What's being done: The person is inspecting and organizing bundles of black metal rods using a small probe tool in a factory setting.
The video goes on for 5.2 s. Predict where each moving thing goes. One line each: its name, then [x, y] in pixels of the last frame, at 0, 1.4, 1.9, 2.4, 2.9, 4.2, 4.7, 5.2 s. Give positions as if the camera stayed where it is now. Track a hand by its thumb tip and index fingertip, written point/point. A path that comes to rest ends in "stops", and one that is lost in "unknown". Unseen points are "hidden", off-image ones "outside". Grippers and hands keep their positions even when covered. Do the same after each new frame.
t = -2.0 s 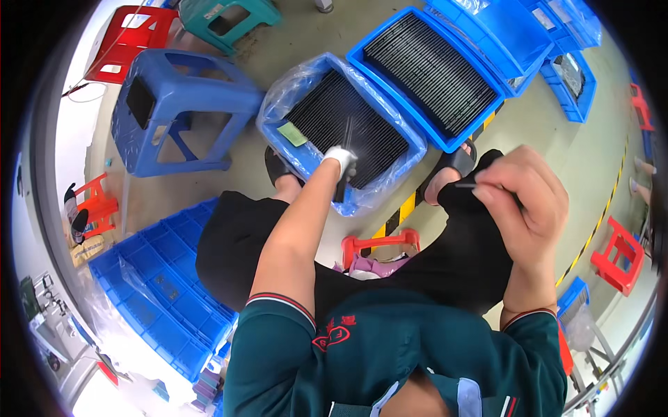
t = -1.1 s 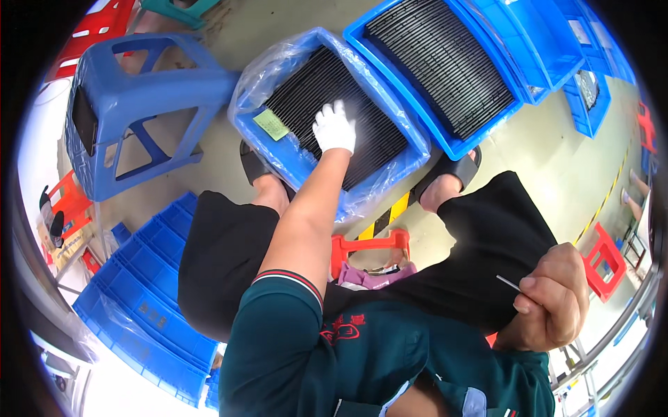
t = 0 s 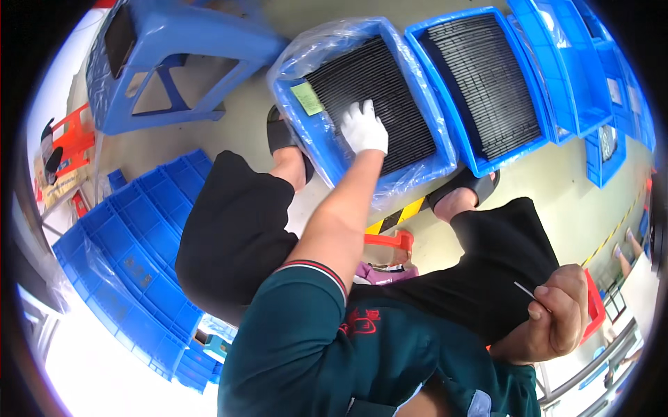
small metal probe pin: [525, 290] [505, 304] hidden hidden hidden hidden hidden hidden
bundle of black metal rods: hidden hidden hidden [453, 25] [452, 27] [450, 36] [463, 74] [488, 93]
left hand: [377, 118]/[369, 102] [385, 66]/[366, 50] [447, 42]/[444, 25] [450, 36]/[444, 22] [451, 39]/[444, 27] [456, 39]/[449, 34] [471, 76]/[472, 81] [501, 83]/[505, 90]
right hand: [520, 302]/[542, 289] [500, 314]/[522, 307] [516, 320]/[528, 306] [535, 308]/[551, 296] [537, 306]/[553, 293] [537, 308]/[550, 296] [540, 312]/[553, 299] [540, 318]/[552, 304]

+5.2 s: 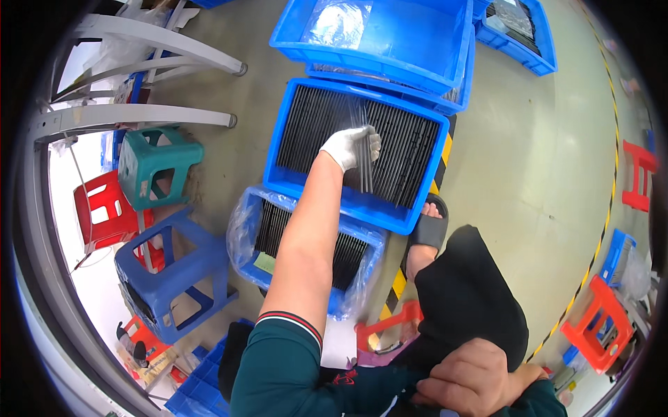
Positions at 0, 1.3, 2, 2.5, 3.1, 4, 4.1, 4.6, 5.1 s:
small metal probe pin: hidden outside [234, 375] [242, 377] [233, 386] [239, 374] [240, 373] hidden hidden
bundle of black metal rods: [363, 148] [202, 396] [197, 354] [206, 343] [205, 345] [204, 336] [203, 339] stops
left hand: [365, 126]/[373, 129] [180, 395]/[168, 383] [175, 345]/[169, 341] [187, 332]/[185, 330] [186, 336]/[182, 331] [188, 329]/[186, 322] [185, 332]/[183, 325] stops
right hand: [425, 398]/[428, 383] outside [236, 372]/[228, 373] [246, 374]/[239, 379] [233, 385]/[232, 389] [252, 378]/[244, 383] [245, 372]/[241, 375] stops

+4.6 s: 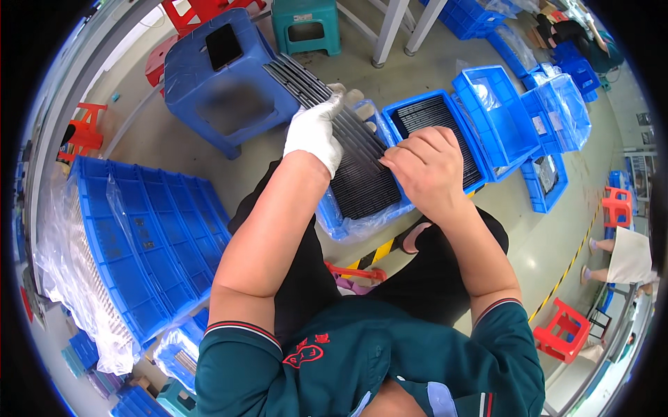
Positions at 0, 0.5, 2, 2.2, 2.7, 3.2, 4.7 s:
left hand: [334, 91]/[341, 87] [335, 92]/[344, 87] [332, 87]/[343, 77] [336, 87]/[347, 78] [336, 88]/[347, 79] [339, 88]/[351, 76] [337, 91]/[344, 81]
right hand: [389, 161]/[392, 158] [392, 157]/[397, 153] [399, 151]/[405, 147] [401, 154]/[409, 150] [397, 157]/[404, 151] [406, 153]/[416, 148] [387, 163]/[395, 158]

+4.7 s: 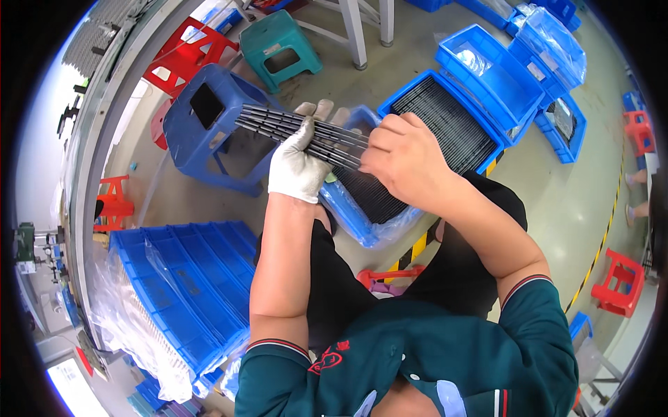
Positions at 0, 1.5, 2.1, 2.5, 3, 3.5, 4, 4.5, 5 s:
small metal probe pin: hidden hidden hidden [404, 129] [429, 136] [447, 146] [444, 149] [437, 150] [434, 152]
bundle of black metal rods: [305, 137] [307, 138] [324, 141] [360, 198] [338, 186] [364, 173] [359, 176] hidden hidden
left hand: [305, 119]/[309, 107] [304, 121]/[305, 114] [324, 129]/[328, 126] [369, 189]/[370, 194] [348, 190]/[345, 185] [366, 163]/[364, 164] [363, 169]/[362, 161] [368, 168]/[365, 160] [378, 176]/[365, 168]
right hand: [371, 170]/[375, 164] [361, 175]/[361, 169] [380, 131]/[388, 125] [417, 130]/[420, 124] [444, 143]/[448, 131] [452, 159]/[453, 139] [450, 160]/[449, 140] [443, 160]/[441, 143] [445, 160]/[441, 142]

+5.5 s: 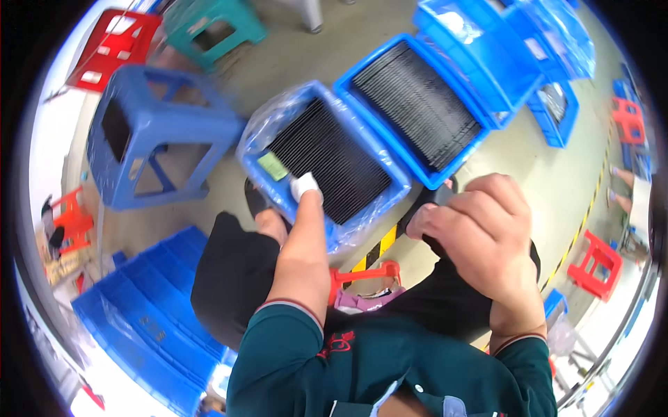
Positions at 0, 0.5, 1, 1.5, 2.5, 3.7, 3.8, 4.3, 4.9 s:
left hand: [292, 175]/[279, 174] [324, 120]/[306, 110] [432, 158]/[431, 133] [434, 148]/[434, 135] [434, 147]/[434, 125] [425, 155]/[443, 140] [426, 153]/[440, 139] [434, 149]/[443, 124] [435, 146]/[440, 121]
right hand: [440, 239]/[438, 220] [461, 300]/[467, 293] [478, 308]/[480, 298] [489, 309]/[492, 296] [493, 309]/[496, 294] unknown

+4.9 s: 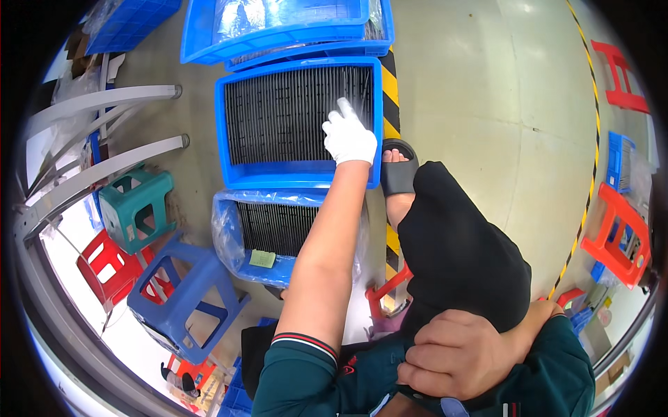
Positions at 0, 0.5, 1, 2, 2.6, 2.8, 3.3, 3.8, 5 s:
small metal probe pin: hidden hidden hidden hidden hidden hidden hidden [254, 386] [227, 371]
bundle of black metal rods: [356, 114] [351, 113] [344, 130] [335, 127] [343, 114] [340, 115] [274, 199] [225, 373] [210, 356]
left hand: [358, 128]/[337, 101] [348, 118]/[331, 101] [340, 135]/[344, 128] [340, 119]/[349, 111] [351, 111]/[354, 111] [348, 113]/[346, 112] [255, 200]/[262, 168] [203, 381]/[182, 357] [196, 353]/[190, 347]
right hand: [413, 375]/[408, 369] [420, 376]/[414, 369] [419, 374]/[413, 369] [419, 374]/[412, 371] [418, 369]/[413, 365] [417, 374]/[412, 369] [394, 380]/[397, 380] [273, 396]/[259, 384] [225, 374]/[221, 366]

